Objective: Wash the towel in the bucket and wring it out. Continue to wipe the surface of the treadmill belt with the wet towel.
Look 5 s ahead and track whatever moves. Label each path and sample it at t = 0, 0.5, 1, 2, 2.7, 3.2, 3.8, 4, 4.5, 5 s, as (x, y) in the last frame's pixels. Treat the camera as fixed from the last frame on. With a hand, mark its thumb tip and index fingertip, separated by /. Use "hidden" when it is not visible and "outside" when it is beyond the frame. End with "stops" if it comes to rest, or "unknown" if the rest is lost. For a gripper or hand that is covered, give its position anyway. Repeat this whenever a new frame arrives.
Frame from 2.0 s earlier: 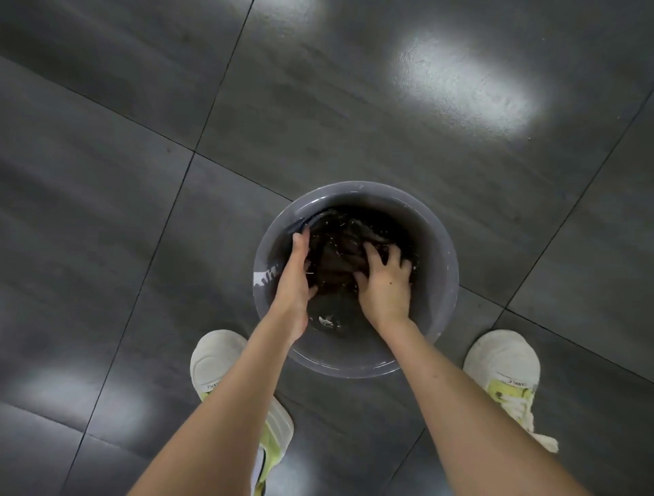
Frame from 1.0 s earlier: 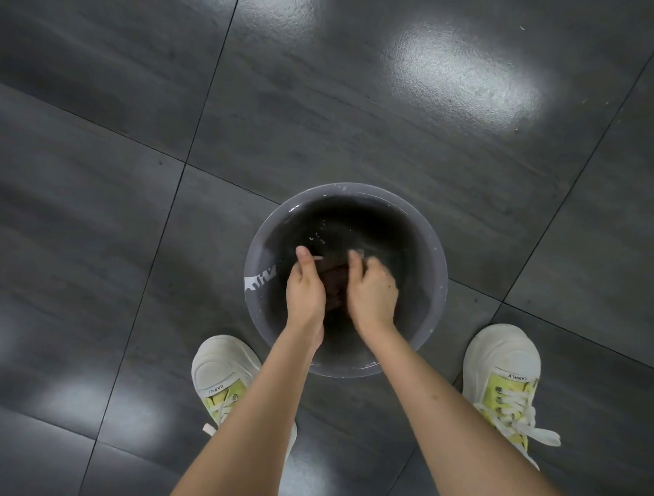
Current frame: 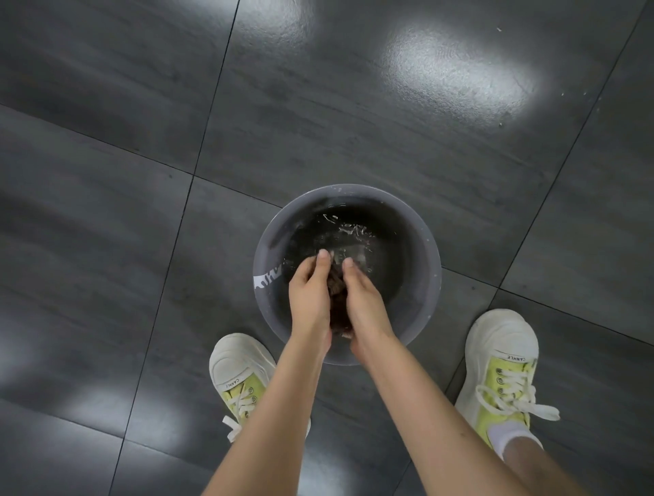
brown towel with gray trim: (338, 295) (347, 288) (347, 279) (340, 300) hidden hidden hidden hidden hidden outside
left hand: (325, 252)/(340, 252) (326, 241)/(348, 256) (327, 253)/(347, 264) (322, 281)/(314, 272) unknown
right hand: (343, 260)/(335, 260) (368, 255)/(340, 277) (364, 254)/(339, 275) (343, 295)/(357, 278) unknown

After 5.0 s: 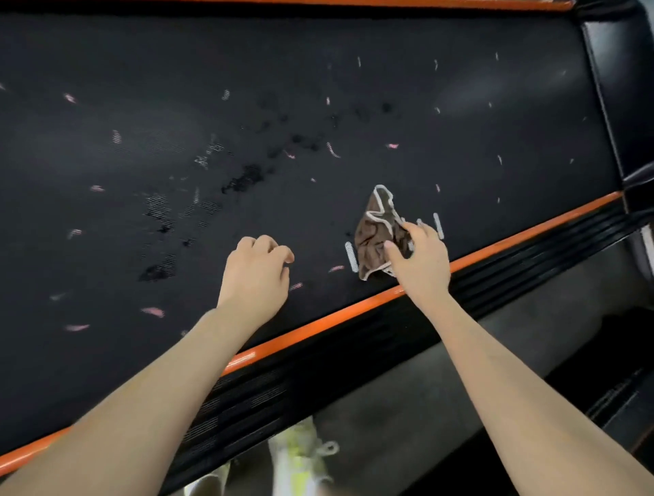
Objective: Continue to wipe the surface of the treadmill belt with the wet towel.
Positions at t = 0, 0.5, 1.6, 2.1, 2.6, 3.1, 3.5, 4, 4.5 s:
brown towel with gray trim: (380, 235) (432, 217) (481, 192) (501, 184) (570, 175) (572, 178) (589, 174) (596, 143) (582, 125)
left hand: (284, 258)/(290, 251) (358, 205)/(363, 196) (444, 194)/(436, 177) (475, 175)/(465, 163) (533, 156)/(525, 140) (534, 156)/(523, 141) (534, 156)/(523, 141) (542, 130)/(535, 111) (547, 132)/(531, 113)
right hand: (389, 239)/(406, 219) (439, 222)/(432, 208) (477, 193)/(477, 177) (503, 186)/(493, 172) (574, 170)/(570, 159) (574, 175)/(566, 164) (589, 166)/(587, 159) (589, 144)/(593, 135) (579, 123)/(577, 117)

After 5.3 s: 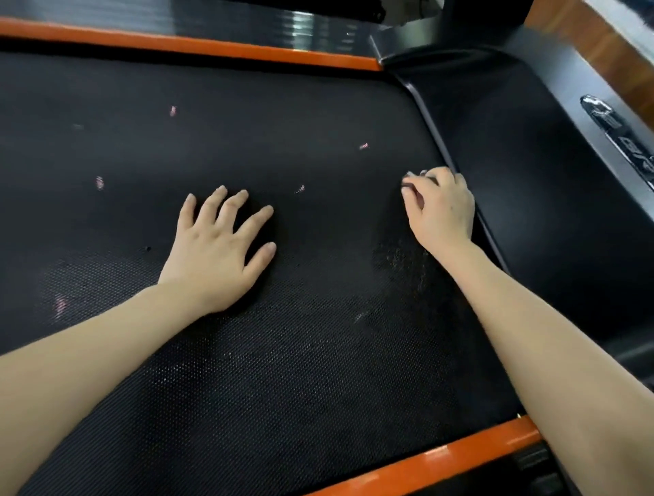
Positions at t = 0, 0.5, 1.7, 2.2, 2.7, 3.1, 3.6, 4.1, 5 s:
brown towel with gray trim: (418, 192) (416, 176) (378, 131) (373, 130) (366, 123) (385, 100) (379, 92) (374, 88) (411, 189)
left hand: (272, 243)/(262, 213) (284, 184)/(275, 155) (281, 181)/(275, 158) (281, 183)/(274, 161) (281, 183)/(273, 161) (280, 184)/(273, 165) (280, 186)/(273, 165) (280, 186)/(273, 167) (278, 184)/(274, 152)
right hand: (409, 187)/(409, 183) (400, 169)/(404, 160) (368, 124)/(383, 118) (364, 125)/(377, 121) (360, 118)/(370, 114) (379, 92)/(392, 88) (374, 90)/(392, 80) (368, 83)/(387, 76) (401, 189)/(414, 179)

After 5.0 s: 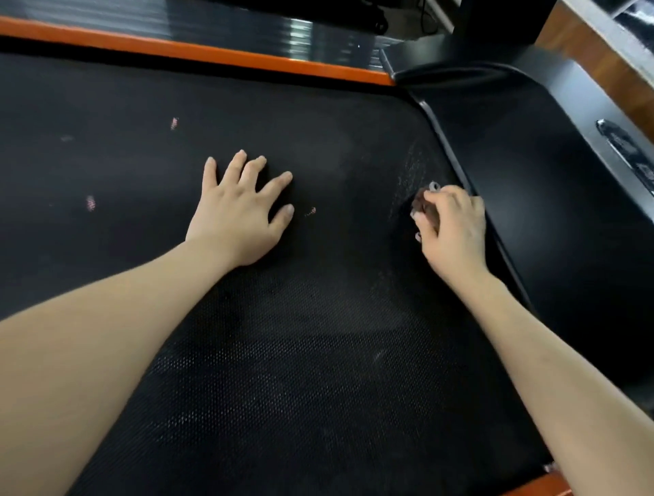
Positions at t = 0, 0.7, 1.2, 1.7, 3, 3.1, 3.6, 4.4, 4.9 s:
brown towel with gray trim: (427, 211) (329, 401) (280, 305) (302, 222) (352, 181) (353, 182) (282, 195) (276, 132) (323, 95)
left hand: (289, 204)/(284, 168) (288, 197)/(283, 160) (169, 213)/(174, 171) (167, 221)/(183, 189) (159, 157)/(153, 127) (166, 156)/(158, 123) (162, 153)/(161, 126) (157, 152)/(161, 130) (157, 154)/(150, 129)
right hand: (418, 211)/(430, 200) (314, 424)/(319, 388) (272, 313)/(286, 288) (293, 220)/(309, 206) (344, 182)/(360, 163) (345, 183)/(360, 165) (276, 201)/(283, 184) (275, 133)/(282, 125) (317, 91)/(334, 85)

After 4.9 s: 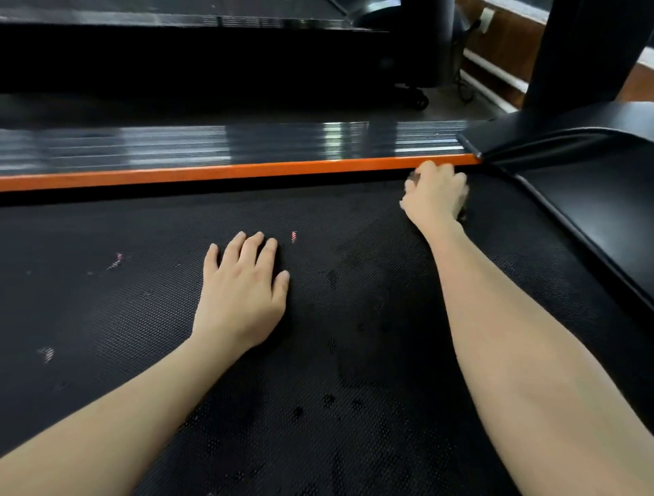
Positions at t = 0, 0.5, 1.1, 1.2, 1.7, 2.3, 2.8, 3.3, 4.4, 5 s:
brown towel with gray trim: (414, 183) (374, 188) (330, 249) (350, 303) (385, 476) (443, 409) outside (379, 379) (210, 477) outside
left hand: (287, 269)/(270, 241) (287, 269)/(271, 239) (283, 268)/(271, 235) (282, 269)/(270, 236) (281, 265)/(270, 236) (169, 458)/(188, 393) outside/(130, 443) outside/(136, 446) outside/(125, 442) outside/(129, 442)
right hand: (409, 181)/(423, 173) (362, 187)/(377, 174) (317, 254)/(327, 238) (331, 311)/(336, 288) outside/(364, 440) (430, 419)/(436, 386) outside (369, 372)/(384, 350) (180, 482)/(203, 458) outside

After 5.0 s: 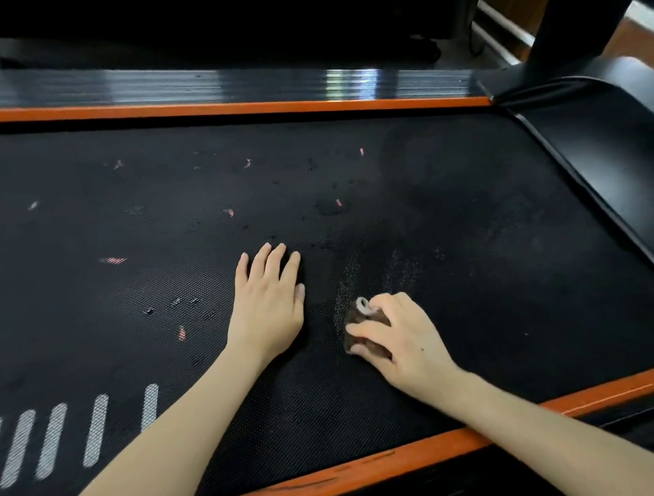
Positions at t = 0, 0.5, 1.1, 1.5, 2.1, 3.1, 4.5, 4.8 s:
brown towel with gray trim: (366, 329) (384, 202) (349, 202) (339, 240) (359, 226) (360, 173) (369, 152) (359, 181)
left hand: (299, 283)/(289, 261) (295, 212)/(289, 189) (292, 206)/(289, 183) (292, 207)/(289, 183) (291, 206)/(289, 182) (293, 208)/(288, 190) stops
right hand: (350, 341)/(349, 327) (376, 203)/(381, 194) (336, 199)/(338, 195) (329, 244)/(329, 240) (344, 228)/(347, 223) (348, 173)/(352, 168) (361, 149)/(362, 131) (342, 181)/(353, 183)

